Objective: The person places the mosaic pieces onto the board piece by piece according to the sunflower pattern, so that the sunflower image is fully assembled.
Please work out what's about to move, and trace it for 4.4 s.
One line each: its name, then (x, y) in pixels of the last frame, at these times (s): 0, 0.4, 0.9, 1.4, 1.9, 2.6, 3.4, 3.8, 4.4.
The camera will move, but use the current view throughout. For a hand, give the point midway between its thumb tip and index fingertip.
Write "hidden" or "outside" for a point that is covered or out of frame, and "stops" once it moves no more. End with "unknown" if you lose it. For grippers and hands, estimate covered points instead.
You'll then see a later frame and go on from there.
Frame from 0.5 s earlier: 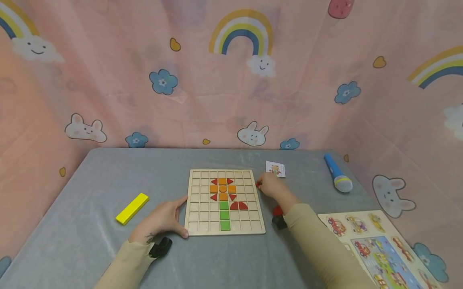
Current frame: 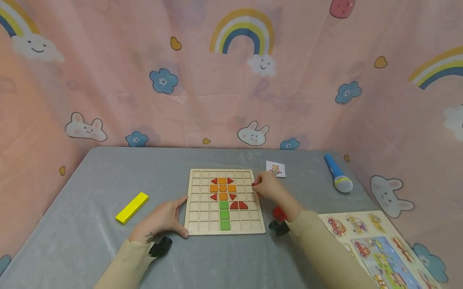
red quarter-circle mosaic piece: (255, 185) (237, 199) (234, 201) (235, 203) (234, 205) (234, 213) stops
right hand: (261, 188) (243, 202) (239, 204) (240, 204) (243, 209) (240, 210) (239, 211) (244, 212) (279, 210)

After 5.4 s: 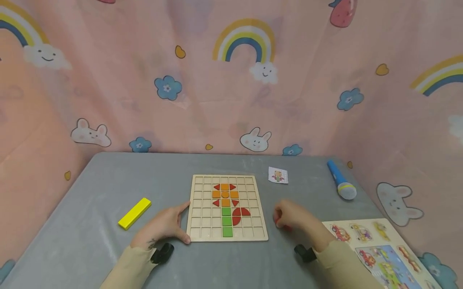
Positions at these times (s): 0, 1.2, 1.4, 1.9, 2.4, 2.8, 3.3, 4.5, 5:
red quarter-circle mosaic piece: (277, 218) (213, 212) stops
red quarter-circle mosaic piece: (285, 214) (285, 214) (285, 214) (285, 214) (286, 213) (241, 196) (204, 211) stops
red quarter-circle mosaic piece: (287, 228) (287, 228) (287, 228) (287, 228) (287, 228) (287, 228) (287, 228) (286, 226) (263, 208)
right hand: (282, 221) (224, 209) (224, 208) (261, 193) (292, 217) (245, 199) (211, 210) (292, 227) (266, 209)

